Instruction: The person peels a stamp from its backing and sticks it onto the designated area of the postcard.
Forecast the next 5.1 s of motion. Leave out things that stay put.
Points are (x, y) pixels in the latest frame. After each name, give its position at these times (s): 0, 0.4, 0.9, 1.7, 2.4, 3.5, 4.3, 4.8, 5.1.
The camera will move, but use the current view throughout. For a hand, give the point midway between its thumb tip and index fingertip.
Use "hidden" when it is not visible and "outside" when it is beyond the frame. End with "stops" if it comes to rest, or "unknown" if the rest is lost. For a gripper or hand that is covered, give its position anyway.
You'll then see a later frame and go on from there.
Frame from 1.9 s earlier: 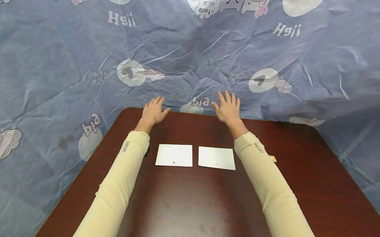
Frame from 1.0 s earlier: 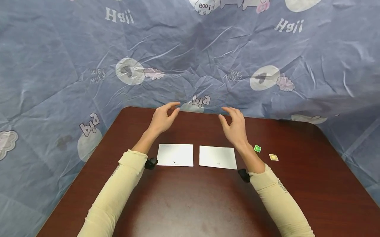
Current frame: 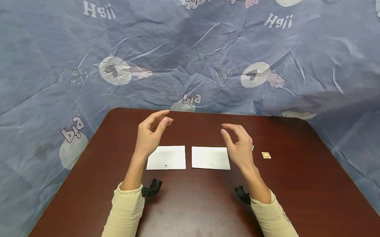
green postage stamp: (253, 147) hidden hidden hidden (247, 147) (244, 141) (217, 139) (204, 146) (203, 147)
left hand: (173, 116) (172, 118) (169, 116) (162, 115) (162, 115) (175, 119) (195, 129) (205, 142) (205, 145)
right hand: (227, 128) (236, 127) (248, 137) (256, 144) (256, 145) (250, 139) (220, 136) (207, 142) (204, 143)

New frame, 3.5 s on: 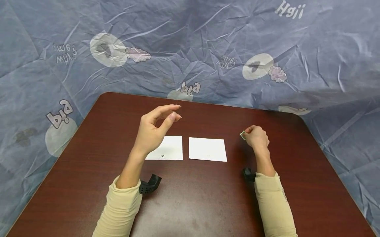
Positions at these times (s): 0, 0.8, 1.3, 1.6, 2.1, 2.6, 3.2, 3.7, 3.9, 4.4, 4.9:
green postage stamp: (243, 135) (220, 133) (209, 141) (207, 142) (207, 135) (207, 134) (211, 137) (208, 134) (206, 134) (207, 130) (203, 128)
left hand: (181, 111) (201, 123) (210, 137) (209, 139) (207, 133) (207, 136) (210, 143) (207, 135) (205, 132) (206, 132) (204, 130)
right hand: (249, 133) (224, 130) (211, 137) (209, 137) (214, 131) (216, 128) (219, 128) (217, 129) (215, 135) (214, 131) (207, 132)

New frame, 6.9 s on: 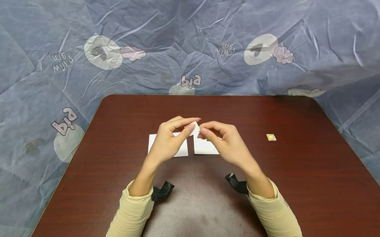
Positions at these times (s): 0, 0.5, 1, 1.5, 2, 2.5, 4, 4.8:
green postage stamp: (195, 128) (195, 129) (194, 130) (194, 130) (194, 127) (194, 127) (199, 124) (201, 122)
left hand: (201, 123) (201, 124) (202, 125) (201, 124) (203, 126) (200, 127) (203, 126) (206, 128)

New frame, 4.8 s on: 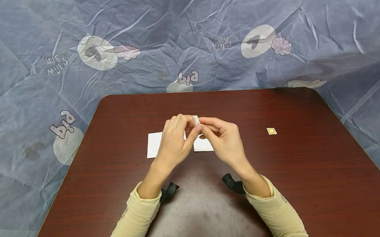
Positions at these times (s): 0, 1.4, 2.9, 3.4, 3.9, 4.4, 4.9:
green postage stamp: (196, 120) (196, 120) (203, 119) stops
left hand: (201, 126) (200, 122) (205, 121) stops
right hand: (202, 125) (204, 125) (208, 120) stops

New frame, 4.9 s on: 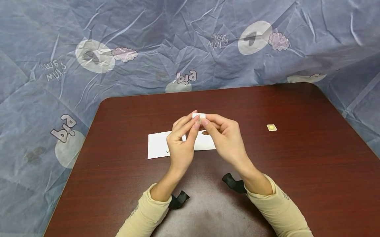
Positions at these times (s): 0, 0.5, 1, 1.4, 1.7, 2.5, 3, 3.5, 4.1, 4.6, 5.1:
small white backing paper: (197, 118) (196, 118) (194, 120) (193, 120) (192, 120) (191, 120) (186, 117) (160, 109) (129, 102) (116, 108) (110, 116)
left hand: (203, 120) (201, 119) (202, 119) (199, 119) (198, 118) (195, 117) (190, 114) (164, 106) (137, 100) (122, 106) (115, 114)

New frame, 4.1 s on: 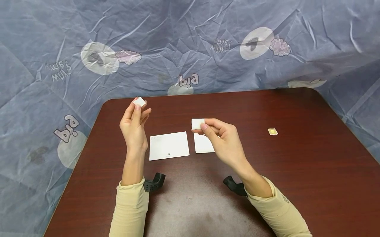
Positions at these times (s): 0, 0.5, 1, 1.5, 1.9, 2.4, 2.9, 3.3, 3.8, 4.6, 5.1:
small white backing paper: (140, 102) (124, 108) (116, 117) (117, 125) (118, 128) (118, 135) stops
left hand: (142, 101) (125, 107) (118, 115) (119, 124) (120, 127) (119, 133) (117, 130) (127, 112) (152, 104) (196, 126) (195, 124)

